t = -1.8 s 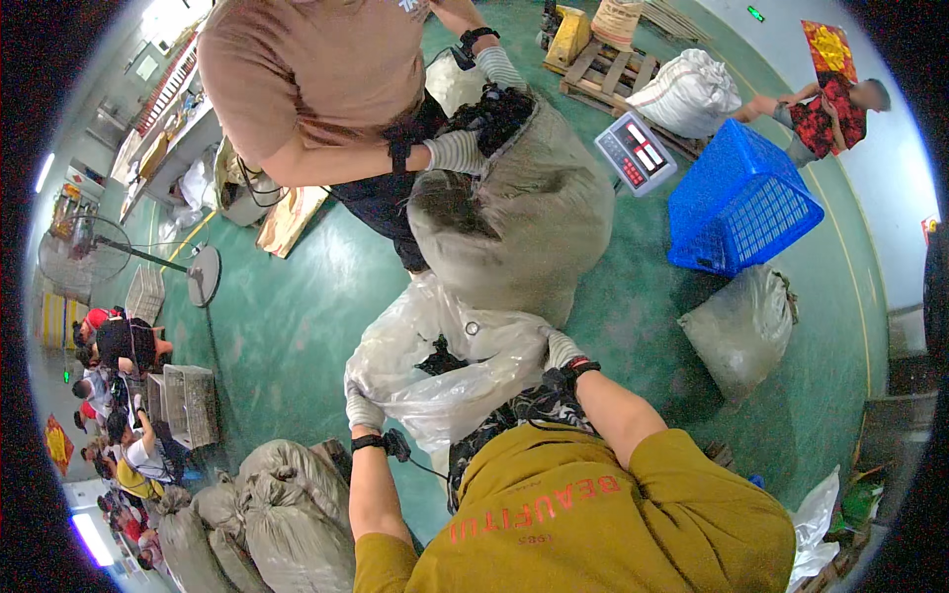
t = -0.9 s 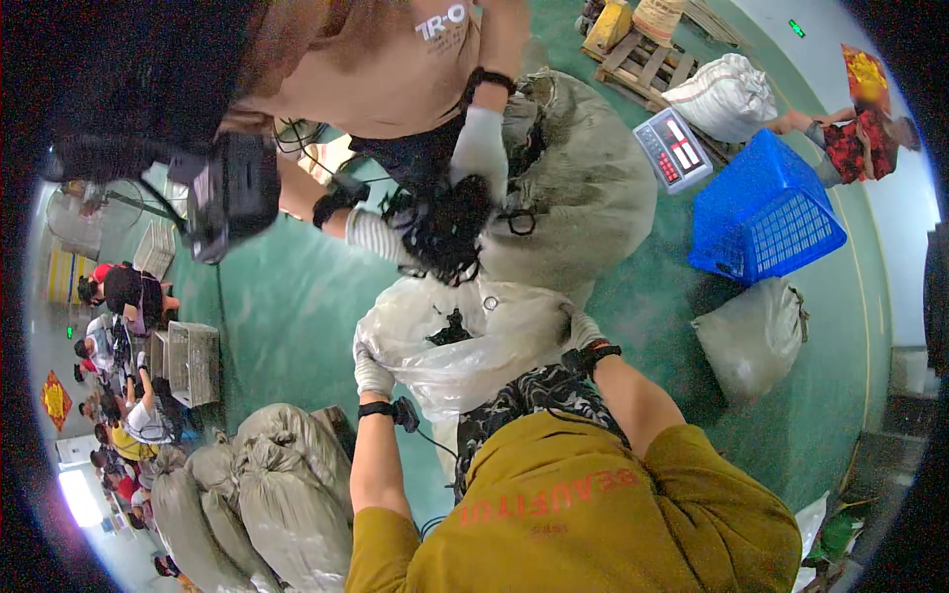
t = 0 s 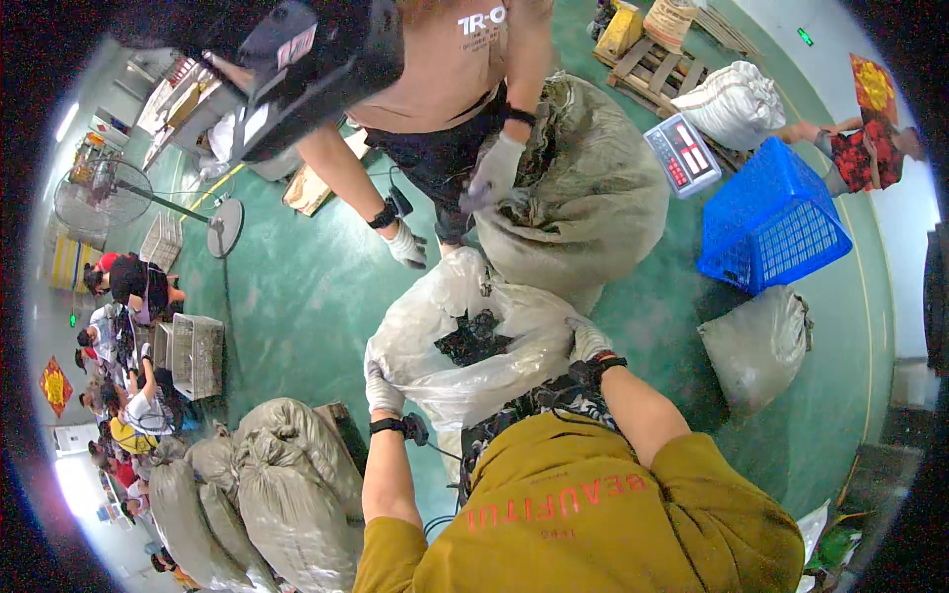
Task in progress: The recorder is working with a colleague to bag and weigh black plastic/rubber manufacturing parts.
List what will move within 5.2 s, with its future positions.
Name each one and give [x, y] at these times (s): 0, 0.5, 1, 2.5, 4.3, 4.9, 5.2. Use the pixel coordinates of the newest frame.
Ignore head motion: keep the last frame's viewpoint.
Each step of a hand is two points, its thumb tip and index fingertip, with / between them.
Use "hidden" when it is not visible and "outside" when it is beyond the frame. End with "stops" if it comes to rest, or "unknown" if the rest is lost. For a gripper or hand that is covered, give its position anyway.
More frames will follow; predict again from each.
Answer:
left hand: [373, 358]/[382, 345] [372, 357]/[388, 344] [370, 366]/[386, 353] [371, 367]/[390, 355] [375, 362]/[395, 349] [374, 369]/[392, 357] [374, 371]/[395, 363]
right hand: [570, 344]/[568, 318] [539, 363]/[538, 360] [552, 333]/[560, 328] [551, 329]/[554, 334] [555, 346]/[560, 335] [551, 346]/[552, 341] [548, 343]/[550, 338]

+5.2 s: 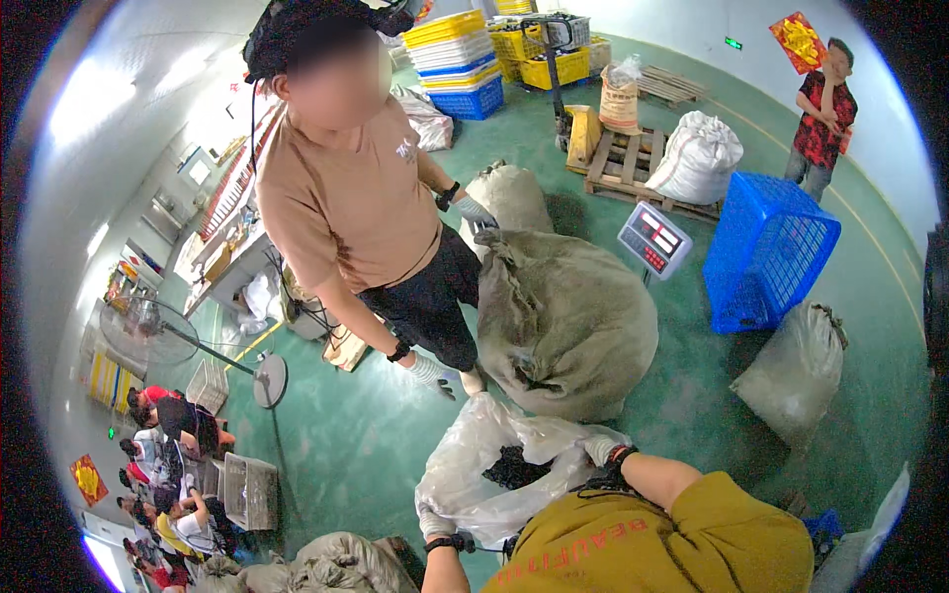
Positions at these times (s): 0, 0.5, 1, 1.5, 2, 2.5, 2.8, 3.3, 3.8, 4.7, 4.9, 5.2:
translucent white plastic bag: [507, 468] [505, 469] [493, 478] [505, 466] [507, 467] [507, 469] [507, 475] [496, 431] [491, 406] [493, 407] [483, 424] [486, 423]
left hand: [422, 499]/[441, 492] [420, 498]/[439, 488] [440, 498]/[433, 485] [417, 493]/[436, 481] [421, 491]/[439, 482] [419, 498]/[438, 486] [419, 501]/[436, 492] [413, 452]/[433, 446] [428, 402]/[437, 405] [423, 388]/[431, 389] stops
right hand: [575, 449]/[577, 445] [575, 446]/[570, 443] [566, 449]/[565, 442] [571, 437]/[577, 432] [568, 437]/[576, 430] [570, 439]/[572, 430] [568, 444]/[569, 437] [569, 421]/[570, 420] [570, 417]/[573, 416] [576, 420]/[578, 420] [576, 421]/[574, 421] [577, 433]/[578, 435]

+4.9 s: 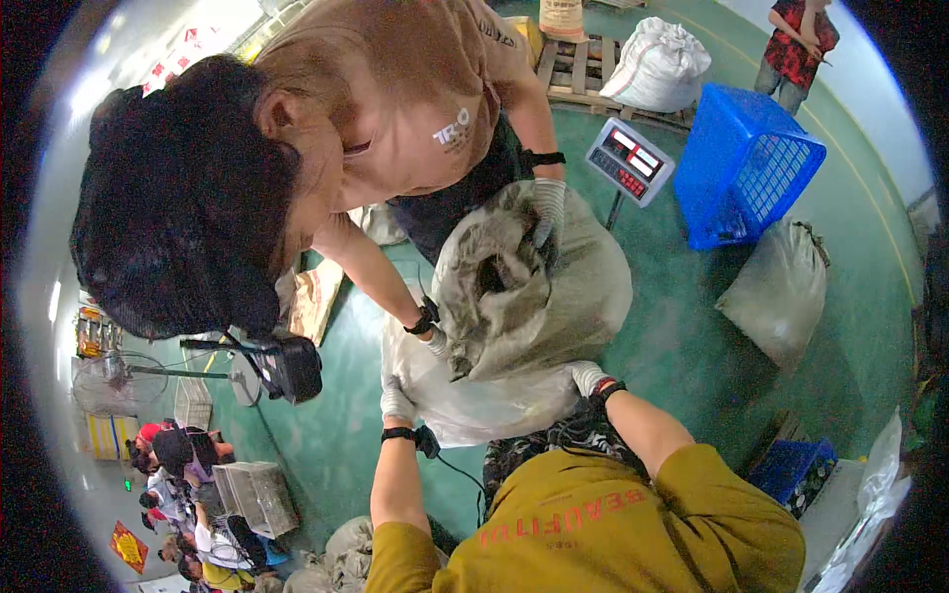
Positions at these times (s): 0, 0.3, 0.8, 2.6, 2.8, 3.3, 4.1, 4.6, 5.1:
translucent white plastic bag: [469, 393] [471, 391] [464, 396] [471, 398] [491, 409] [504, 405] [471, 408] [462, 419] [467, 403]
left hand: [393, 369]/[402, 367] [393, 361]/[403, 360] [387, 367]/[399, 366] [392, 376]/[399, 373] [415, 390]/[411, 388] [393, 389]/[404, 383] [389, 381]/[399, 376] stops
right hand: [567, 373]/[564, 371] [570, 384]/[571, 384] [568, 383]/[569, 380] [582, 372]/[586, 367] [582, 371]/[586, 374] [581, 376]/[586, 362] [578, 378]/[581, 357] [583, 365]/[584, 355] [583, 365]/[585, 363]

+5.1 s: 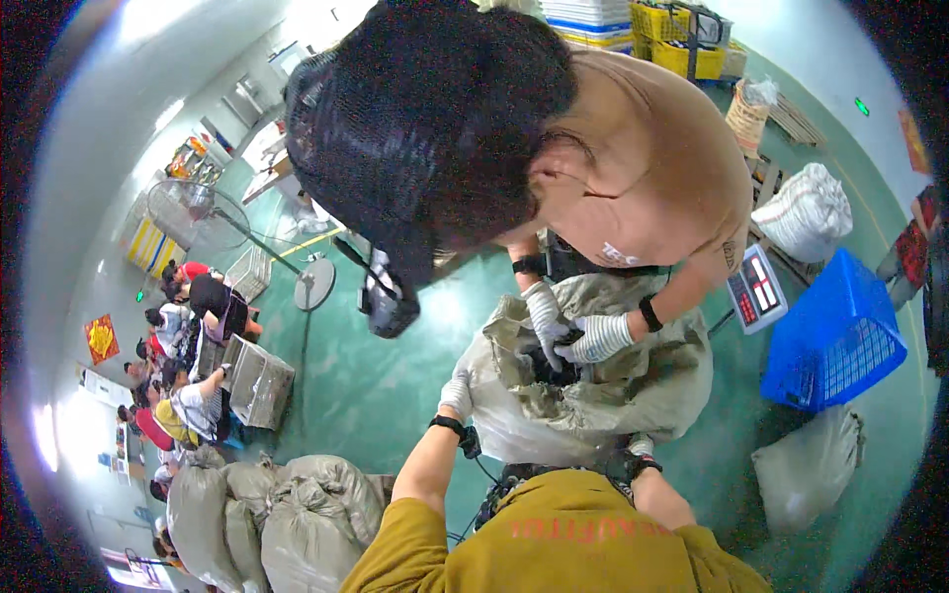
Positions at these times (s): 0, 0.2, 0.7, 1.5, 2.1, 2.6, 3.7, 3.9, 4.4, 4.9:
translucent white plastic bag: [516, 423] [529, 422] [533, 428] [516, 433] [513, 433] [539, 446] [538, 443] [545, 446] [546, 442] [534, 415]
left hand: [467, 362]/[478, 366] [470, 361]/[482, 367] [475, 363]/[486, 371] [456, 363]/[470, 363] [459, 355]/[473, 361] [473, 362]/[489, 363] [472, 370]/[479, 371] [483, 363]/[494, 363] [478, 366]/[491, 373] [514, 361]/[518, 353]
right hand: [624, 445]/[626, 444] [626, 448]/[628, 448] [625, 454]/[627, 454] [606, 459]/[609, 458] [615, 462]/[615, 463] [607, 475]/[620, 469] [628, 453]/[627, 449] [632, 463]/[634, 461] [627, 465]/[631, 464] [634, 411]/[641, 404]

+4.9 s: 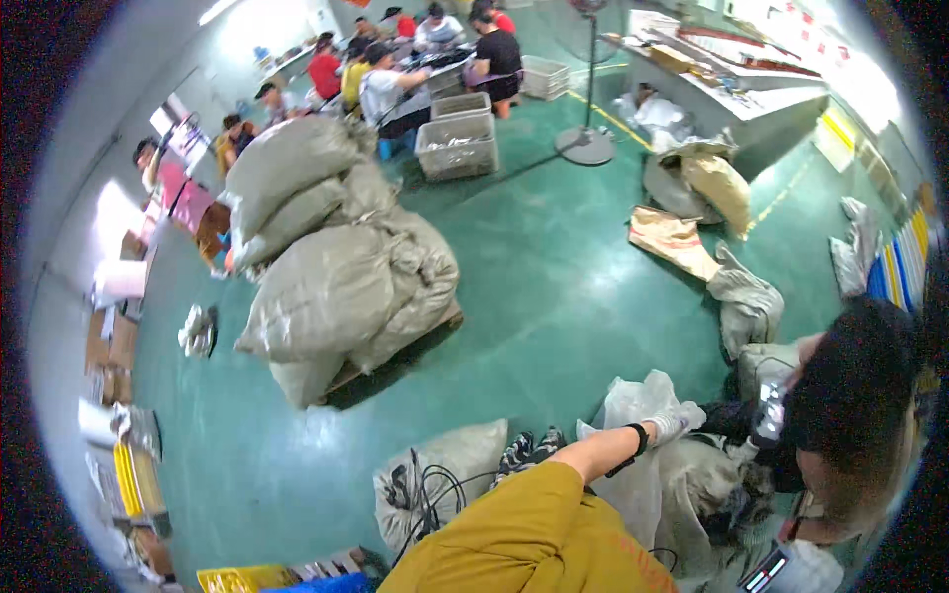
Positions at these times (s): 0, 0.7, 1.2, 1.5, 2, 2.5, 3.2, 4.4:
translucent white plastic bag: [630, 448] [628, 440] [631, 444] [630, 440] [634, 445] [639, 484] [642, 487] [634, 483]
left hand: [691, 417]/[697, 414] [679, 413]/[681, 410] [681, 408]/[679, 407] [685, 406]/[681, 408] [696, 409]/[687, 411] [679, 408]/[672, 407] [691, 402]/[688, 415] [684, 406]/[679, 419]
right hand: [657, 524]/[661, 525] [663, 519]/[669, 520] [665, 512]/[671, 513] [666, 512]/[672, 513] [661, 524]/[667, 526] [636, 561]/[644, 563] [624, 553]/[623, 561] unknown

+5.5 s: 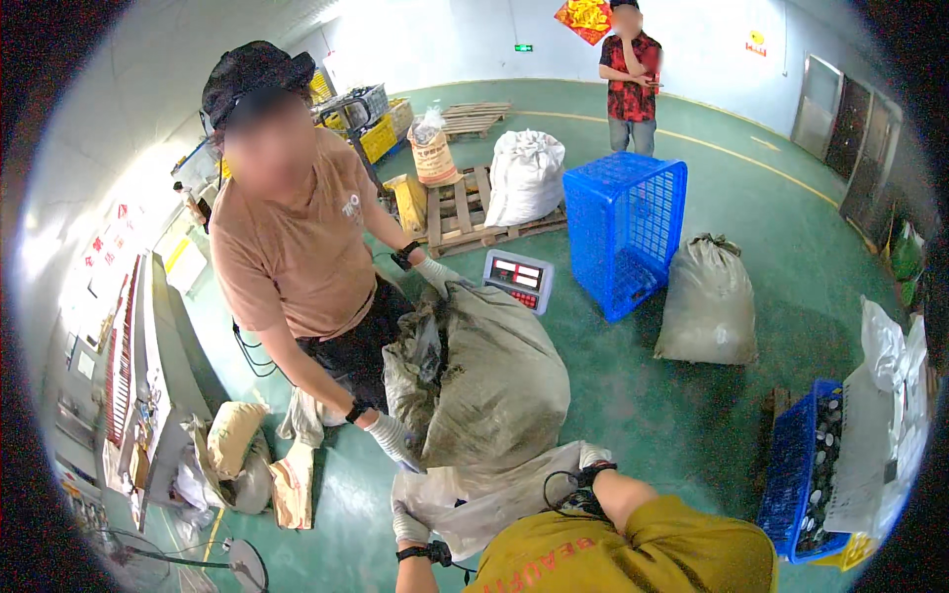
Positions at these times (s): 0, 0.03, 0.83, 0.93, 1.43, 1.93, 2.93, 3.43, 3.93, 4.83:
left hand: [396, 499]/[413, 492] [396, 499]/[412, 492] [399, 497]/[415, 489] [398, 501]/[415, 494] [414, 496]/[423, 498] [410, 500]/[422, 499] [417, 500]/[425, 500] [406, 500]/[420, 500] [400, 500]/[417, 495] [387, 498]/[406, 491]

